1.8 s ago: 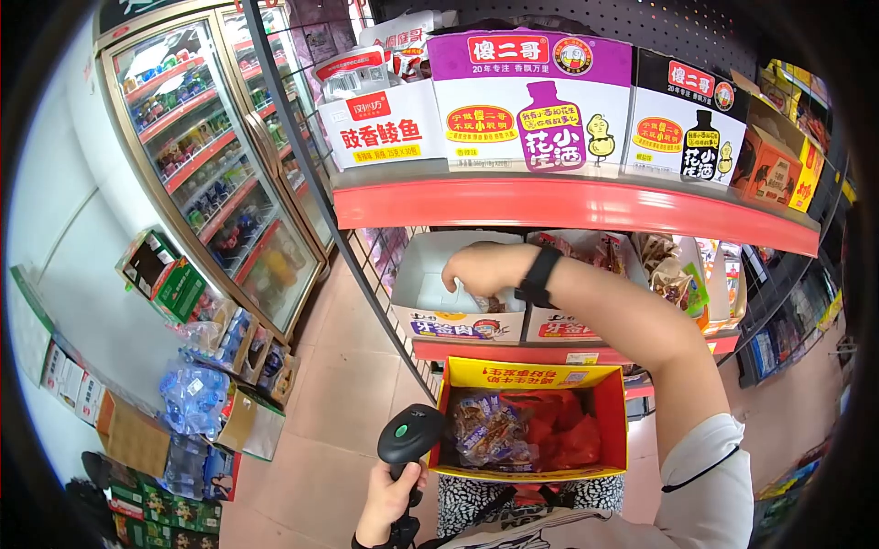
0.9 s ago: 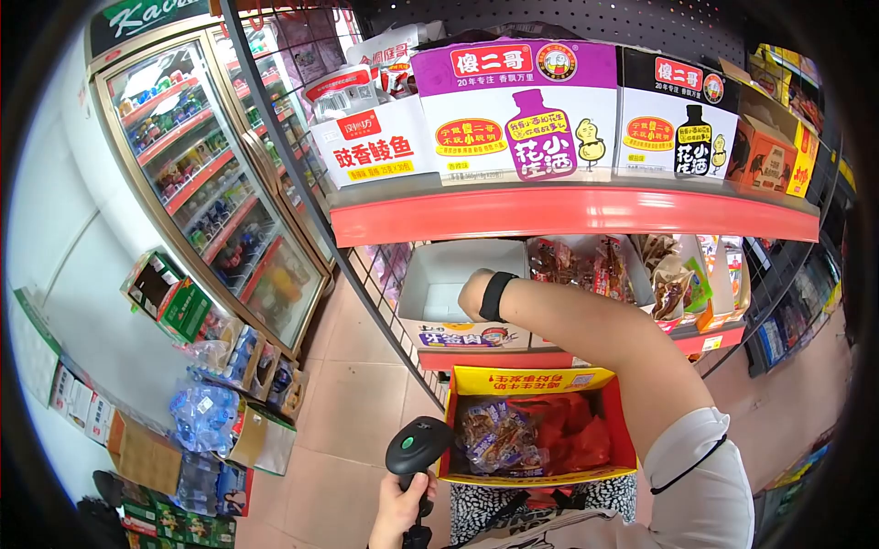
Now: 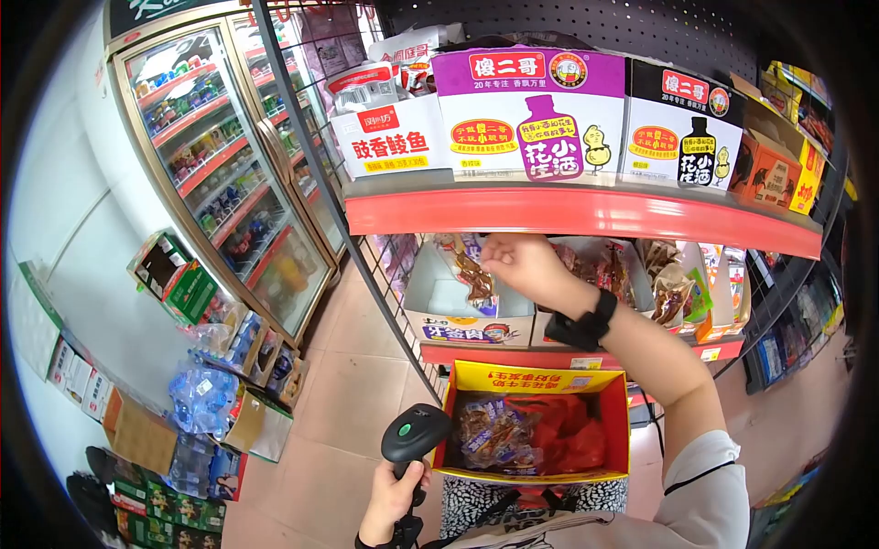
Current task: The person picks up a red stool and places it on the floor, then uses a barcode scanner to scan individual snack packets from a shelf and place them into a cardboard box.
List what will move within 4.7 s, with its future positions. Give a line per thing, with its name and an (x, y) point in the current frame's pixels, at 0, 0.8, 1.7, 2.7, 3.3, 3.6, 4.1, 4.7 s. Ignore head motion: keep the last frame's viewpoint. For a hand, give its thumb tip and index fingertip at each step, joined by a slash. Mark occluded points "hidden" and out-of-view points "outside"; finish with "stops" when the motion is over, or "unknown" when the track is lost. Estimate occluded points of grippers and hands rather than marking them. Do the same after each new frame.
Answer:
black barcode scanner: (413, 435) (428, 435) (425, 433) (448, 437) (441, 440) stops
clear snack packet with purple label: (471, 270) (515, 335) (519, 362) (529, 345) (529, 351) (527, 354) (524, 372) (520, 362)
left hand: (420, 461)/(425, 458) (431, 461)/(437, 454) (431, 459)/(434, 456) (447, 471)/(456, 452) (443, 471)/(452, 458) (443, 472)/(454, 455) stops
right hand: (487, 267)/(490, 259) (535, 337)/(537, 334) (548, 360)/(543, 360) (518, 331)/(513, 358) (517, 341)/(516, 361) (518, 344)/(515, 357) (539, 375)/(498, 364) (532, 359)/(498, 342)

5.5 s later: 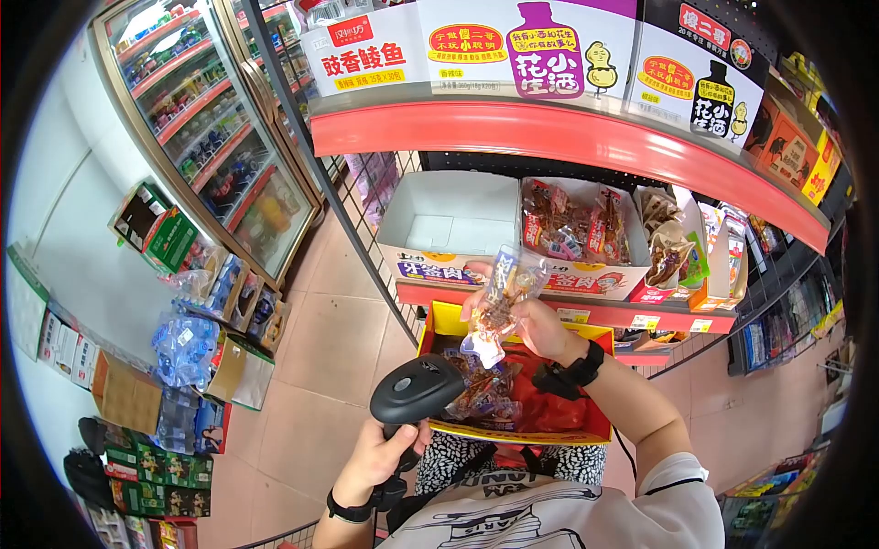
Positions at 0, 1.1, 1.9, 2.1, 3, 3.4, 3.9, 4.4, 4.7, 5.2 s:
black barcode scanner: (415, 391) (384, 380) (403, 382) (404, 379) (383, 382) (397, 377) (411, 371) (416, 373) (420, 371) (434, 372)
yellow and red cardboard box: (519, 380) (519, 380) (530, 386) (540, 379) stops
clear snack packet with purple label: (500, 302) (477, 376) hidden hidden hidden hidden hidden hidden hidden hidden
clear snack packet with red label: hidden hidden hidden hidden hidden hidden hidden (603, 226) (661, 233) (608, 268)
left hand: (414, 428)/(426, 408) (386, 410)/(398, 403) (404, 409)/(414, 405) (403, 407)/(413, 403) (384, 408)/(395, 402) (398, 404)/(409, 400) (414, 399)/(420, 394) (416, 402)/(424, 396) (422, 400)/(427, 394) (437, 404)/(442, 395)
right hand: (512, 308)/(474, 271) (499, 435)/(512, 418) (555, 461)/(557, 457) (565, 454)/(568, 450) (495, 304)/(484, 269) (497, 306)/(488, 269) (588, 239)/(589, 193) (601, 254)/(597, 211) (676, 204)/(669, 189) (657, 258)/(642, 250)

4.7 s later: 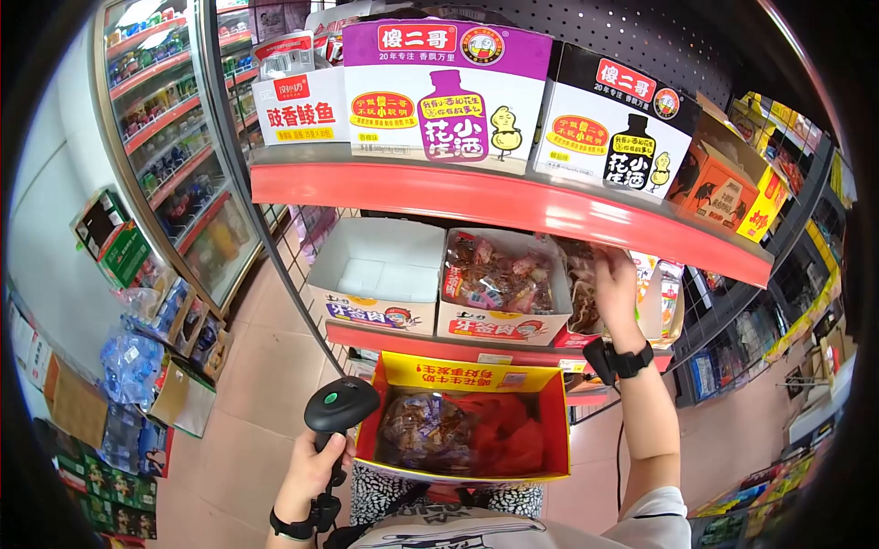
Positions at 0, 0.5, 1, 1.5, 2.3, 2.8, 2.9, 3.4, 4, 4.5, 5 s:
black barcode scanner: (341, 406) (352, 408) (379, 429) (378, 438) (380, 444) (377, 443) (378, 443) (380, 445) (374, 441) stops
clear snack packet with red label: (582, 281) (523, 317) (484, 365) (468, 379) (467, 386) (461, 388) (462, 389) (458, 391) (449, 393) stops
left hand: (341, 433)/(348, 428) (353, 437)/(361, 430) (377, 468)/(374, 456) (379, 473)/(377, 457) (380, 479)/(377, 459) (377, 477)/(375, 459) (378, 477)/(375, 458) (378, 479)/(376, 459) (373, 476)/(371, 460) (373, 475)/(371, 458) (369, 477)/(365, 463)
right hand: (598, 254)/(592, 239) (572, 306)/(557, 299) (515, 336)/(503, 329) (500, 351)/(488, 348) (494, 358)/(483, 342) (489, 359)/(477, 340) (490, 359)/(478, 340) (484, 359)/(472, 341) (476, 361)/(464, 353) (476, 362)/(463, 352) (472, 371)/(459, 360)

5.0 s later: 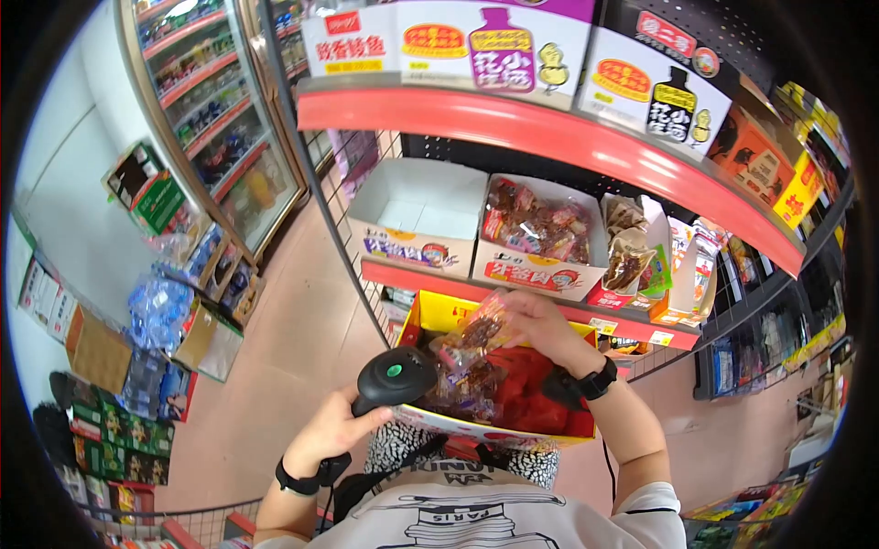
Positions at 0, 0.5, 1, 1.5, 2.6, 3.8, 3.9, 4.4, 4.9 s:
black barcode scanner: (396, 379) (393, 375) (398, 370) (394, 371) (430, 382) (430, 380) (426, 377) (415, 373) (408, 374)
clear snack packet with red label: (479, 332) (468, 369) hidden hidden hidden hidden hidden hidden hidden
clear snack packet with red label: hidden hidden hidden (565, 211) (501, 338) (499, 350) (495, 351) (478, 373) hidden
left hand: (389, 414)/(387, 401) (387, 406)/(383, 402) (389, 401)/(386, 401) (388, 404)/(385, 398) (424, 421)/(420, 395) (424, 421)/(420, 397) (423, 417)/(420, 394) (410, 412)/(406, 392) (403, 411)/(399, 394)
right hand: (506, 314)/(493, 302) (509, 330)/(500, 315) (561, 253)/(540, 215) (578, 231)/(572, 178) (537, 336)/(518, 328) (523, 338)/(512, 332) (524, 336)/(511, 330) (499, 314)/(485, 301) (531, 241)/(517, 218)

